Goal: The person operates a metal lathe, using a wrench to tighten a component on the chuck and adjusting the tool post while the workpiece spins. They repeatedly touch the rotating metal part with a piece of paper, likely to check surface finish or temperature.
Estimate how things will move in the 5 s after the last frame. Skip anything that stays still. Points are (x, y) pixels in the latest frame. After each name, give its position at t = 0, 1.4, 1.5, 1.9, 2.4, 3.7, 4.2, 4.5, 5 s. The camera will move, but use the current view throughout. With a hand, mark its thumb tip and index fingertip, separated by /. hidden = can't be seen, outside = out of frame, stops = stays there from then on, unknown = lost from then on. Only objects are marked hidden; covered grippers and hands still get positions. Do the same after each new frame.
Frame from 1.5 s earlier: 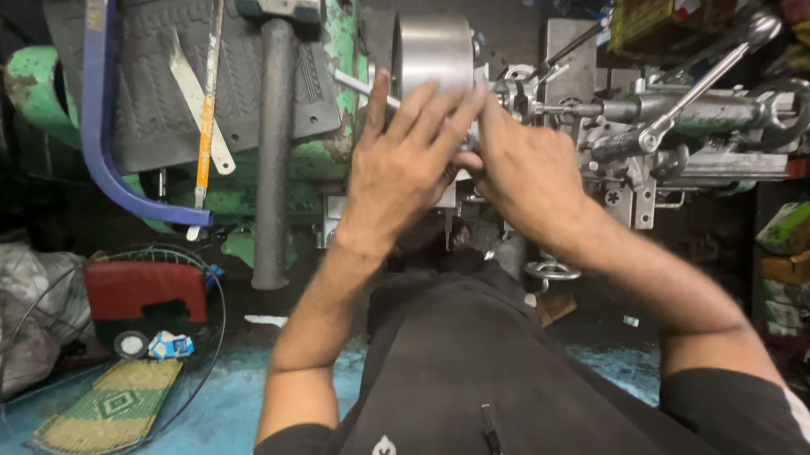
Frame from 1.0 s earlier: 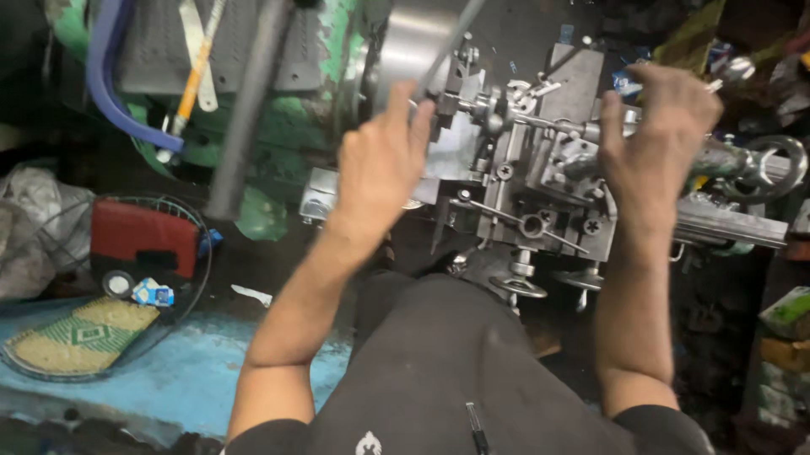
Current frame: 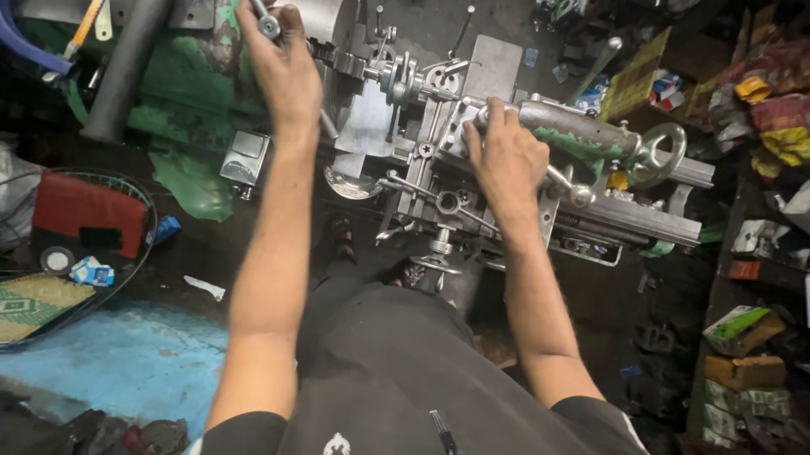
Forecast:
steel T-handle chuck key: (270, 28) (306, 106) (287, 69) outside (313, 2) (280, 172) (286, 192) (277, 174) (271, 183)
round steel lathe chuck: (324, 35) outside outside outside (253, 31) (312, 25) stops
left hand: (291, 5)/outside (295, 136)/(294, 122) (285, 78)/(286, 58) outside (316, 42)/(307, 1) (142, 111)/(175, 120) (178, 130)/(203, 159) (226, 117)/(182, 120) (150, 94)/(192, 141)
right hand: (465, 125)/(494, 104) (471, 123)/(501, 120) (472, 124)/(503, 125) (472, 122)/(500, 124) (432, 88)/(453, 47) (331, 218)/(305, 201) (331, 244)/(307, 217) (294, 231)/(289, 213) (283, 236)/(269, 208)

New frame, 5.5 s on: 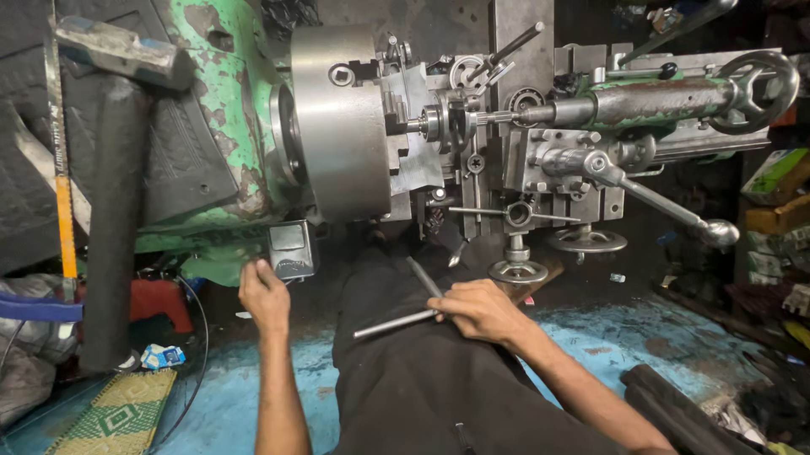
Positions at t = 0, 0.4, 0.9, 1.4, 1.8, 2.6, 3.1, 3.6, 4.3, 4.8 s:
steel T-handle chuck key: (430, 311) (429, 312) (401, 295) (385, 277) (391, 282) (397, 286) (397, 284) (447, 295) outside (718, 263)
left hand: (266, 259)/(264, 261) (313, 264)/(268, 248) (419, 311)/(418, 281) (397, 279)/(389, 276) (405, 280)/(397, 279) (408, 284)/(401, 281) (408, 283)/(402, 276) (450, 307)/(443, 276) (334, 102)/(294, 77) (330, 162)/(294, 144)
right hand: (449, 313)/(433, 303) (452, 316)/(433, 306) (420, 303)/(406, 292) (794, 121)/outside (704, 31)/(721, 28) (787, 52)/(783, 46) (799, 57)/(779, 66) (451, 304)/(435, 277) (779, 291)/(780, 278) (715, 288)/(736, 262)

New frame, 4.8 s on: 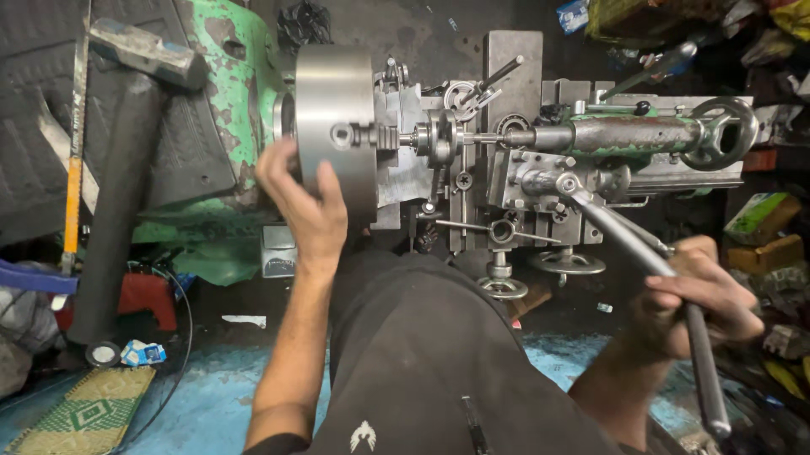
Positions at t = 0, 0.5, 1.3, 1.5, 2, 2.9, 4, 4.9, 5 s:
steel T-handle chuck key: (671, 281) (516, 120) (343, 77) (332, 88) (339, 147) (352, 106) (392, 263) (358, 266) (359, 266)
left hand: (325, 166)/(292, 147) (332, 201)/(313, 204) (310, 208)/(296, 182) (336, 173)/(316, 107) (352, 103)/(320, 69) (355, 108)/(336, 76) (362, 287)/(331, 257) (242, 342)/(270, 291) (230, 328)/(260, 282)
right hand: (666, 303)/(688, 281) (499, 137)/(509, 125) (340, 119)/(367, 92) (336, 119)/(355, 43) (336, 322)/(357, 242) (397, 192)/(417, 112) (410, 281)/(383, 258) (388, 252)/(352, 232) (417, 255)/(356, 235)

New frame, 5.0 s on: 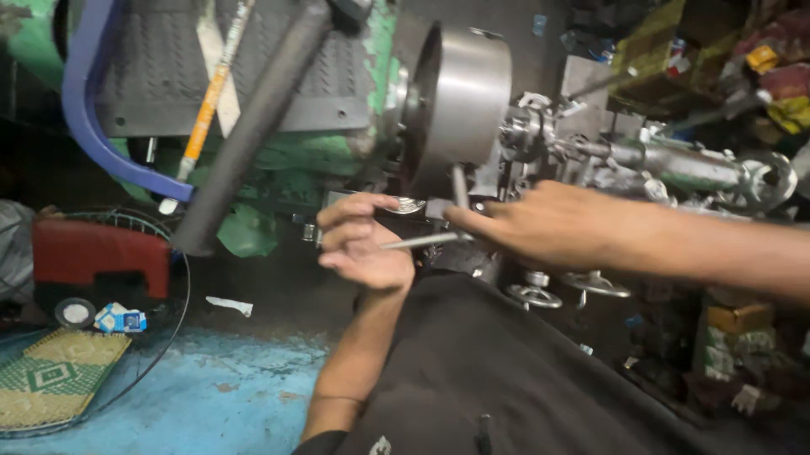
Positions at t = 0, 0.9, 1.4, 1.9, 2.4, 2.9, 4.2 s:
steel T-handle chuck key: (458, 231) (457, 247) outside (769, 211) (756, 213) (729, 214) (716, 220)
left hand: (325, 268)/(363, 228) (379, 235)/(412, 242) (340, 224)/(318, 212) (344, 242)/(297, 211) (350, 238)/(328, 205) (346, 241)/(301, 213) (412, 224)/(406, 215)
right hand: (508, 233)/(448, 205) (497, 287)/(455, 255) (792, 236)/(807, 240) (744, 234)/(764, 220) (738, 227)/(754, 222) (743, 218)/(736, 230) (725, 249)/(712, 252)

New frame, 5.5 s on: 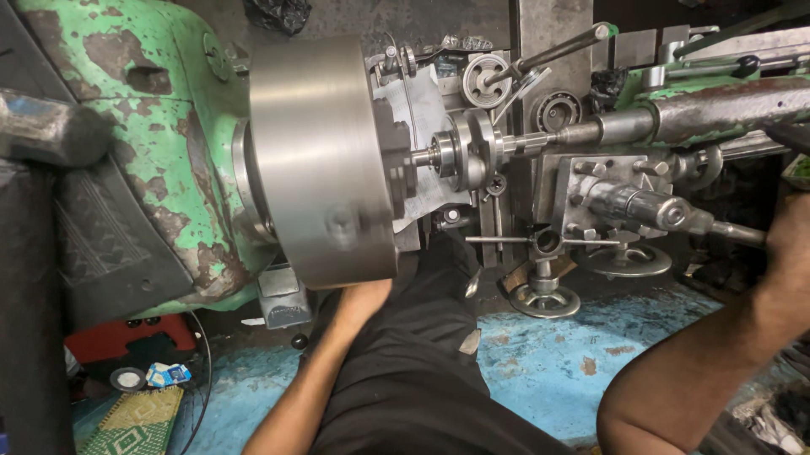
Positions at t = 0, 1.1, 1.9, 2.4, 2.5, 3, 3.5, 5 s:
steel T-handle chuck key: (792, 139) outside (492, 24) (295, 50) (306, 93) (289, 165) (384, 293) (443, 332)
round steel lathe chuck: (323, 162) (323, 162) (335, 137) (336, 143) (337, 143) outside stops
left hand: (398, 256)/(388, 241) (348, 318)/(345, 315) (330, 243)/(323, 214) (315, 232)/(322, 202) (317, 232)/(321, 202) (295, 386)/(231, 412) (366, 202)/(319, 172) (323, 339)/(285, 284)
right hand: (796, 195)/(779, 205) outside (484, 51)/outside (283, 92)/(294, 36) (300, 140)/(321, 88) (317, 215)/(323, 164) outside/(517, 425) (454, 342)/(426, 331)

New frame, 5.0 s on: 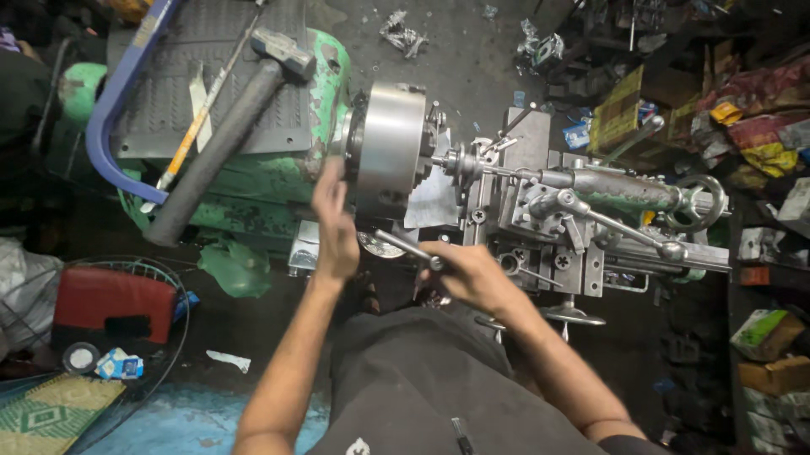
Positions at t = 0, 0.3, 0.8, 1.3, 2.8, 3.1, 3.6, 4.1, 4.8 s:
steel T-handle chuck key: (425, 258) (406, 206) (387, 233) (393, 257) (641, 209) (642, 209) (639, 213) stops
left hand: (358, 213)/(348, 180) (363, 184)/(362, 182) (280, 242)/(299, 215) (312, 274)/(326, 248) (304, 253)/(282, 244) (316, 271)/(279, 244) (321, 273)/(291, 254) (327, 264)/(294, 236) (416, 242)/(425, 250)
right hand: (430, 273)/(415, 249) (430, 222)/(404, 202) (408, 245)/(388, 219) (494, 312)/(426, 269) (648, 228)/(637, 216) (642, 232)/(634, 222) (638, 231)/(631, 221) stops

